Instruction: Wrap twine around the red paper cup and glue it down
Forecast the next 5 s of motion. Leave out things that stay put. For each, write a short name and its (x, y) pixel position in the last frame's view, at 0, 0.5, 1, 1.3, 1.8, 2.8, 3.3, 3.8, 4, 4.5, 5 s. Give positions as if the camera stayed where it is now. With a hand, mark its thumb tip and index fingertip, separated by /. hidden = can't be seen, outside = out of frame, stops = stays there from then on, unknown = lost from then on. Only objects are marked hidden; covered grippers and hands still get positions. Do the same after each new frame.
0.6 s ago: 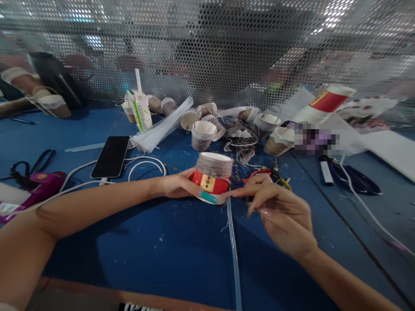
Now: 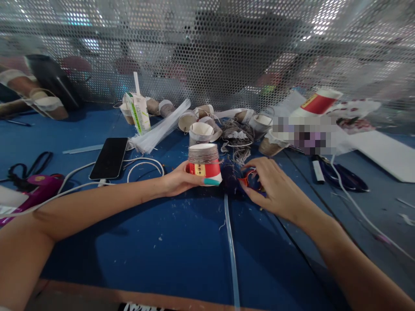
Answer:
blue hot glue gun: (239, 181) (237, 185) (258, 170) (272, 180) (276, 171) (255, 196) (253, 196) (255, 195) (256, 194) (261, 193) (253, 185)
right hand: (242, 182)/(243, 171) (242, 190)/(242, 182) (249, 175)/(255, 176) (252, 186)/(250, 180) (265, 167)/(255, 181) (242, 194)/(244, 202) (242, 194)/(248, 204) (244, 194)/(254, 207) (244, 194)/(255, 207) (248, 192)/(260, 209) unknown

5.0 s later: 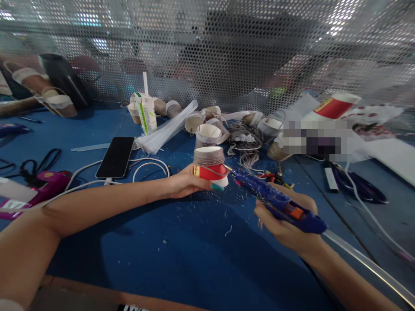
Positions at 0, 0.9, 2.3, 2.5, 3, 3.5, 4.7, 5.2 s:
red paper cup wrapped with twine: (210, 168) (210, 169) (214, 171) (214, 172) (216, 174) (216, 176) stops
blue hot glue gun: (264, 192) (252, 181) (253, 189) stops
left hand: (215, 190)/(222, 170) (217, 188)/(224, 172) (212, 187)/(228, 178) (210, 186)/(229, 178) (212, 190)/(228, 182) (213, 193)/(231, 181) (224, 202)/(231, 182) (222, 199)/(230, 181)

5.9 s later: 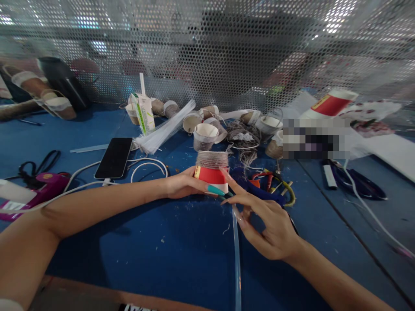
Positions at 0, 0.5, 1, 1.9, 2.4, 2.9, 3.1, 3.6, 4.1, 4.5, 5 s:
left hand: (212, 190)/(224, 177) (208, 190)/(224, 179) (205, 191)/(225, 178) (218, 201)/(227, 179) (220, 199)/(227, 179) (218, 197)/(227, 179) (218, 197)/(226, 180) (215, 196)/(226, 181) (215, 198)/(226, 181) (214, 192)/(225, 176) (215, 189)/(224, 171)

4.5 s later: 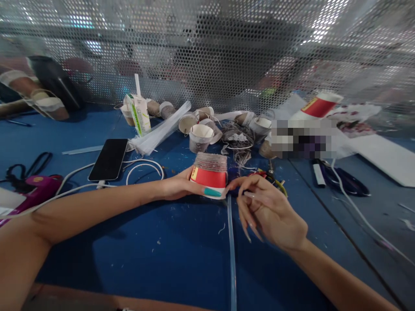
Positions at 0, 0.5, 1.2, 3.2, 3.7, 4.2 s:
red paper cup wrapped with twine: (209, 175) (208, 170) (206, 171) (205, 167) stops
blue hot glue gun: (242, 179) (242, 179) (243, 187) (263, 189) hidden hidden
left hand: (209, 192)/(219, 176) (210, 189)/(219, 171) (210, 188)/(218, 172) (209, 185)/(212, 169) stops
right hand: (253, 189)/(245, 189) (245, 188)/(239, 184) (250, 196)/(251, 183) (238, 196)/(248, 217) unknown

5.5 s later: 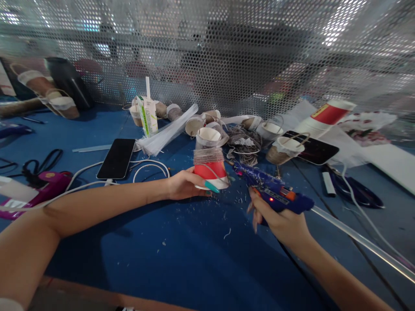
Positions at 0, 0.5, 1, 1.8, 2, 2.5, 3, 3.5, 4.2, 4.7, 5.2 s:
red paper cup wrapped with twine: (210, 168) (211, 171) (213, 171) (216, 173) (216, 170) (216, 172) (216, 172) (217, 176) (217, 181) stops
blue hot glue gun: (271, 187) (255, 180) stops
left hand: (209, 186)/(217, 176) (208, 187)/(221, 176) (212, 186)/(221, 175) (212, 186)/(227, 184) (211, 183)/(227, 183) (210, 185)/(228, 182) (201, 180)/(231, 193) (208, 188)/(228, 188) (211, 194)/(229, 184) (215, 197)/(229, 187) (219, 202)/(229, 187)
right hand: (249, 195)/(259, 221) (255, 187)/(263, 178) (264, 195)/(259, 184) (238, 195)/(235, 187) (239, 194)/(235, 186) (250, 189)/(243, 183) (266, 187)/(263, 171) (316, 187)/(317, 185) (277, 189)/(264, 200) (282, 185)/(272, 199) (278, 189)/(264, 204)

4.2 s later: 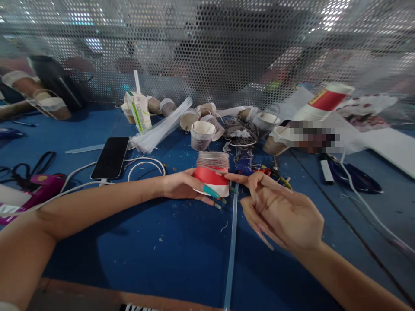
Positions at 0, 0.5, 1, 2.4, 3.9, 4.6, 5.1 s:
left hand: (206, 187)/(224, 177) (210, 191)/(224, 180) (214, 195)/(225, 180) (210, 203)/(226, 181) (222, 200)/(226, 180) (212, 190)/(223, 171) (209, 182)/(223, 171)
right hand: (272, 179)/(259, 191) (276, 174)/(267, 189) (271, 178)/(259, 195) (264, 179)/(259, 197) (262, 191)/(257, 209) (247, 198)/(242, 211) (287, 183)/(271, 209)

